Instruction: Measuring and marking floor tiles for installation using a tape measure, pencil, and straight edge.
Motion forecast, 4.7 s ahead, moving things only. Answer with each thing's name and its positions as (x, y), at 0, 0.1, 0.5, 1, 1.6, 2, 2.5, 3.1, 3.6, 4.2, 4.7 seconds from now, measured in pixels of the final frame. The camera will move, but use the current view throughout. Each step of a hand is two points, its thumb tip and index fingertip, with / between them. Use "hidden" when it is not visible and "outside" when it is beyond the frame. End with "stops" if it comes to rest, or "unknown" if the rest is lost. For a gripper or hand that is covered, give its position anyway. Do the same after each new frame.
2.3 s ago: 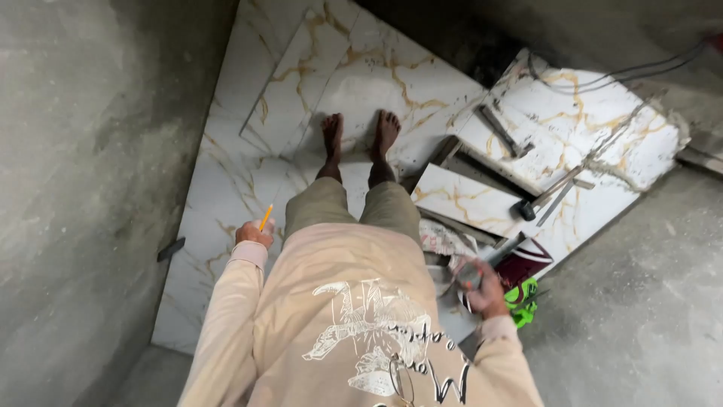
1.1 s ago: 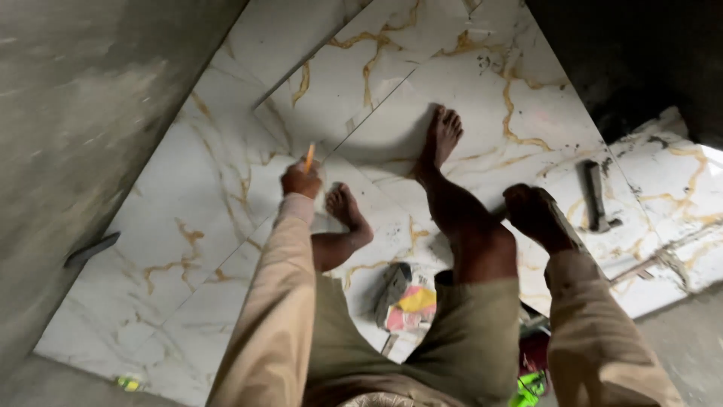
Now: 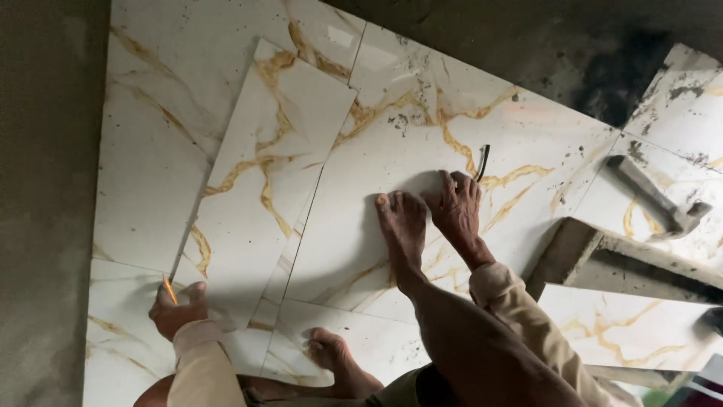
orange pencil: (171, 293) (166, 296) (184, 323) (187, 321) (223, 291) (239, 258) (261, 219) (235, 283) (221, 286) (231, 328) (2, 371)
grey and orange tape measure: (461, 190) hidden hidden hidden (450, 201) stops
narrow white gold-veined tile: (269, 181) (269, 181) (265, 182) (288, 188) (349, 179) (352, 182) (362, 177) (361, 178) (359, 188) (366, 204) (276, 184)
left hand: (202, 286)/(163, 282) (203, 284)/(159, 297) (211, 300)/(208, 329) (214, 296)/(204, 322) (248, 291)/(240, 302) (247, 253)/(232, 245) (264, 220)/(259, 212) (246, 275)/(227, 281) (223, 279)/(238, 283) (217, 309)/(230, 307) (163, 258)/(141, 260)
right hand: (423, 197)/(442, 171) (409, 172)/(429, 146) (348, 119)/(343, 79) (368, 140)/(375, 102) (414, 147)/(430, 97) (341, 155)/(328, 127) (333, 152)/(313, 146) (326, 161)/(323, 138) (319, 149)/(327, 144) (354, 197)/(358, 178) (424, 213)/(434, 196)

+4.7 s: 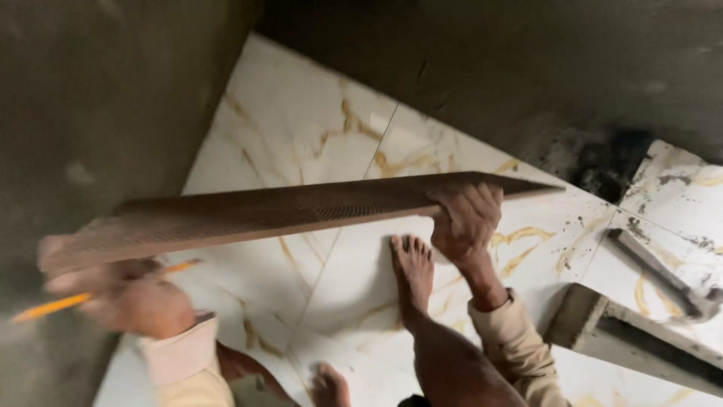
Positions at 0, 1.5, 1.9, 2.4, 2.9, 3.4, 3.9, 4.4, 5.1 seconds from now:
orange pencil: (102, 293) (578, 277) (599, 306) (638, 242) (561, 234) (573, 247) (722, 315) (666, 303) (616, 299)
narrow white gold-veined tile: (316, 211) (693, 305) (707, 331) (684, 313) (644, 327) (643, 336) outside (691, 371) (668, 341)
left hand: (226, 242)/(210, 240) (590, 311)/(596, 290) (604, 315)/(642, 310) (652, 267)/(658, 257) (581, 248)/(578, 247) (593, 263)/(586, 260) outside/(711, 320) (676, 321)/(654, 338) (640, 312)/(617, 315)
right hand: (423, 206)/(433, 202) (641, 304)/(601, 271) (641, 322)/(596, 301) (656, 346)/(637, 323) (646, 364)/(624, 355) (649, 373)/(630, 366) outside outside/(666, 392) (644, 376)/(619, 361)

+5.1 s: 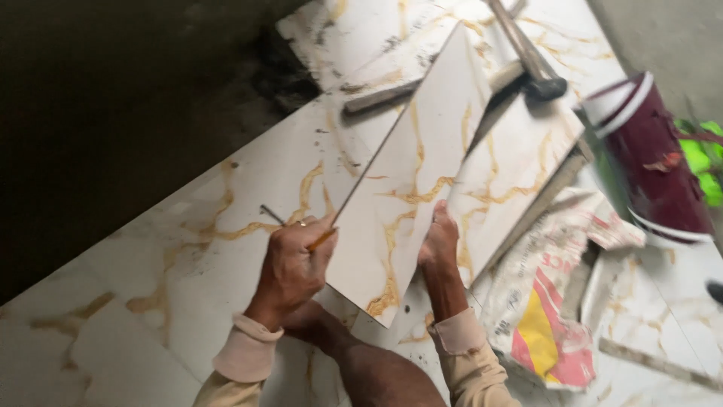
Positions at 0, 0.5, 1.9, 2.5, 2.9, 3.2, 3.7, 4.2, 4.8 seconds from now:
orange pencil: (316, 243) (227, 312) outside outside outside outside outside outside outside
narrow white gold-veined tile: (407, 181) (295, 208) (148, 335) (153, 291) (151, 290) (148, 289) (144, 285) (131, 304) (116, 302)
left hand: (336, 233)/(337, 246) (235, 303)/(239, 281) outside outside/(212, 401) (210, 398)/(211, 397) (210, 396)/(209, 392) (221, 395)/(202, 390) (244, 403)/(216, 399) outside
right hand: (442, 197)/(429, 200) (360, 197)/(354, 200) (241, 280)/(245, 292) (228, 263)/(237, 270) (226, 262)/(233, 273) (221, 262)/(233, 272) (237, 273)/(230, 265) (193, 270)/(198, 260) (180, 251)/(180, 238)

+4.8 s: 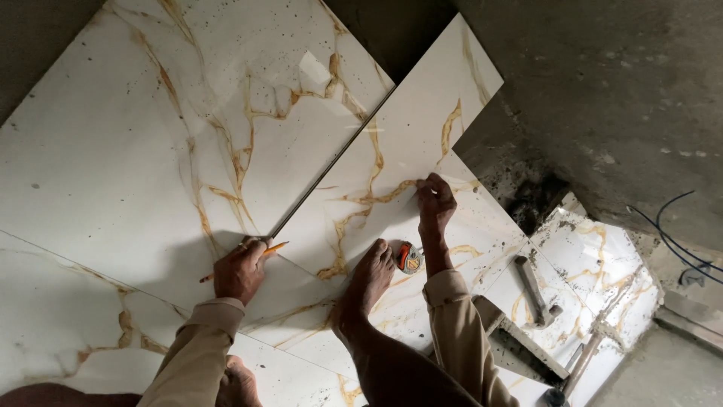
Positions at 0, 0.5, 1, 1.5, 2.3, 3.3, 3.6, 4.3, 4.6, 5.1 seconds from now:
grey and orange tape measure: (408, 258) (408, 258) (408, 258) (408, 258) (408, 258) (408, 258) (408, 258) (410, 259) (411, 263) (431, 289)
narrow white gold-veined tile: (387, 153) (389, 148) (389, 147) (390, 151) (390, 151) (408, 148) (416, 160) stops
right hand: (419, 183)/(426, 178) (421, 183)/(426, 178) (473, 142)/(457, 147) (455, 143)/(459, 148) (459, 137)/(456, 146) (457, 142)/(460, 143) (476, 243)/(453, 257) (404, 263)/(426, 245) (409, 269)/(430, 252) (468, 285)/(447, 276)

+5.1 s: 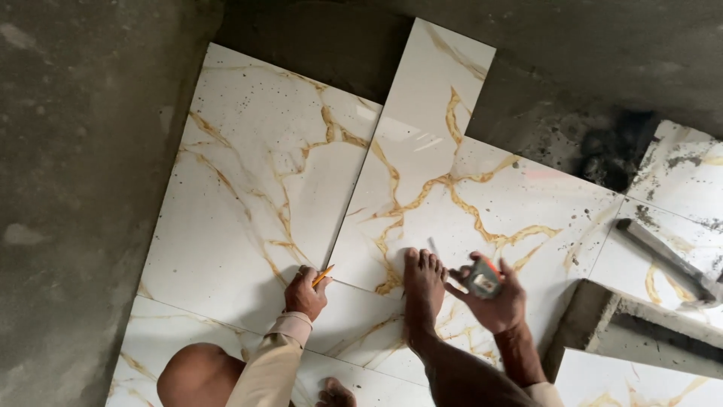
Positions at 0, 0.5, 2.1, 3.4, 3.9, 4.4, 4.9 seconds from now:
orange pencil: (316, 282) (355, 275) (329, 234) (351, 258) stops
grey and orange tape measure: (483, 277) (423, 279) (552, 183) (484, 130) (475, 126) (471, 122) (459, 119)
left hand: (329, 278)/(316, 283) (370, 273)/(368, 276) (331, 231)/(332, 227) (368, 250)/(356, 249) stops
right hand: (501, 260)/(474, 258) (417, 294)/(412, 255) (544, 183)/(533, 182) (480, 137)/(477, 140) (462, 125)/(465, 125) (458, 121)/(461, 126) (446, 118)/(448, 119)

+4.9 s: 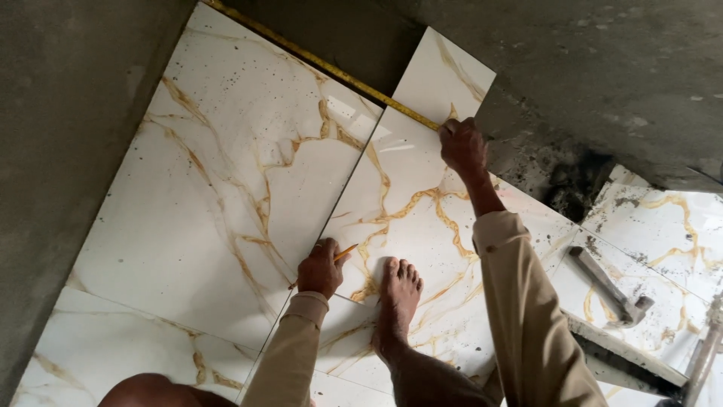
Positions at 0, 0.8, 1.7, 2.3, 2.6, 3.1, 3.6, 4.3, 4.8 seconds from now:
grey and orange tape measure: (452, 133) (458, 135) (413, 116) (404, 112) (402, 111) (402, 110) (414, 101) (445, 52) (442, 43)
right hand: (446, 132)/(446, 133) (447, 135)/(448, 135) (401, 117)/(403, 116) (390, 110)/(392, 117) (388, 111)/(393, 118) (391, 109)/(393, 119) (402, 101)/(408, 110) (433, 46)/(440, 55) (431, 37)/(436, 50)

